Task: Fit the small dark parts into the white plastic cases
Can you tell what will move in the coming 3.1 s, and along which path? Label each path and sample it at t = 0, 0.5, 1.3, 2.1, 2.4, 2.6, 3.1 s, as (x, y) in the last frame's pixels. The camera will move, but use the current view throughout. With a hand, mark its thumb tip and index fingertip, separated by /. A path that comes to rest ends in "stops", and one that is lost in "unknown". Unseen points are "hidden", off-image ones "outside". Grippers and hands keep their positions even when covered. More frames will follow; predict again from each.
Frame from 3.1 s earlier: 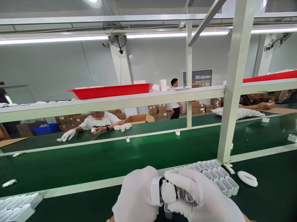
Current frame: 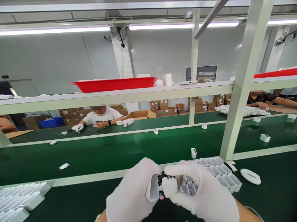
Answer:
white plastic case: (153, 187) (154, 190) (158, 190) (162, 196) (178, 206) (176, 204) (170, 180)
black and white insert: (168, 187) (165, 190) (165, 190) (163, 194) (169, 204) (167, 202) (165, 178)
left hand: (153, 185)/(156, 181) (160, 176)/(155, 172) (152, 177)/(154, 184) (165, 182)/(161, 180) unknown
right hand: (170, 194)/(163, 180) (168, 200)/(158, 186) (174, 198)/(167, 200) outside/(157, 159) outside/(147, 169) outside/(149, 170) (163, 200)/(158, 157)

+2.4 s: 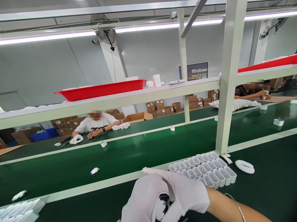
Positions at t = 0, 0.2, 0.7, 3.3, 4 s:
white plastic case: (159, 207) (159, 205) (159, 180) (216, 143) (216, 143)
white plastic case: hidden hidden hidden (109, 182) (132, 182)
black and white insert: (163, 204) (162, 202) (159, 179) hidden hidden
black and white insert: (95, 171) (95, 171) (95, 171) (104, 168) hidden
right hand: outside/(141, 172) outside/(143, 173) (157, 201)/(152, 159) (135, 172)/(133, 153) (144, 196)/(135, 167)

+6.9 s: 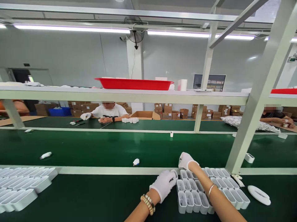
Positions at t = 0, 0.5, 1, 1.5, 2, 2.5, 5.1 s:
white plastic case: (174, 175) (147, 146) (144, 152) (160, 180) (160, 183) (161, 184) (185, 159)
black and white insert: (136, 162) (143, 166) (154, 173) (174, 185) (172, 184) (170, 186) hidden
left hand: (175, 178)/(176, 181) (145, 140)/(145, 145) (144, 156)/(146, 146) (156, 170)/(163, 172) (158, 172)/(162, 178) (160, 172)/(163, 178) unknown

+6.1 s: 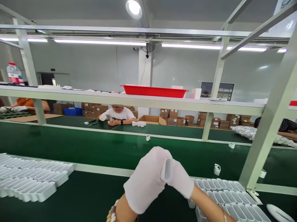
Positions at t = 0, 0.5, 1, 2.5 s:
white plastic case: (166, 170) (187, 191) (186, 191) (186, 185)
black and white insert: (165, 180) (216, 201) (204, 196) (190, 185)
left hand: (163, 174)/(167, 173) (182, 186)/(179, 192) (178, 186)/(181, 190) (179, 176)/(184, 176)
right hand: (155, 174)/(156, 165) (196, 218)/(194, 180) (191, 209)/(185, 178) (176, 211)/(184, 176)

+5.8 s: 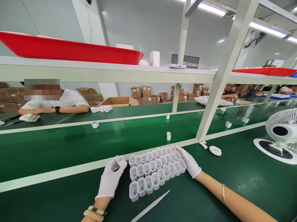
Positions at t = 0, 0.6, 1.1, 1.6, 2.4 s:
white plastic case: (183, 165) (182, 165) (188, 164) (192, 176) (176, 219)
metal tweezers: (151, 206) (155, 201) (172, 208) (166, 213) outside
left hand: (125, 161)/(119, 156) (137, 208)/(145, 206) (164, 214)/(167, 211) outside/(175, 220) (160, 213)/outside
right hand: (180, 149)/(175, 146) (178, 170)/(178, 151) (186, 169)/(181, 149) (193, 182)/(191, 180) outside

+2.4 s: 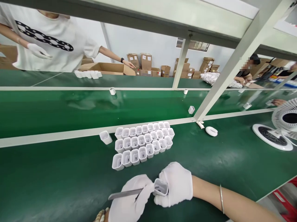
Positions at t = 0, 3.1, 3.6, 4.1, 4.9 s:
white plastic case: (161, 187) (158, 185) (162, 178) (164, 175) (186, 140)
metal tweezers: (130, 193) hidden hidden (129, 173) (152, 170)
right hand: (157, 198)/(171, 193) (154, 193)/(167, 189) (160, 179)/(170, 181) (160, 176)/(172, 180) (181, 140)/(186, 147)

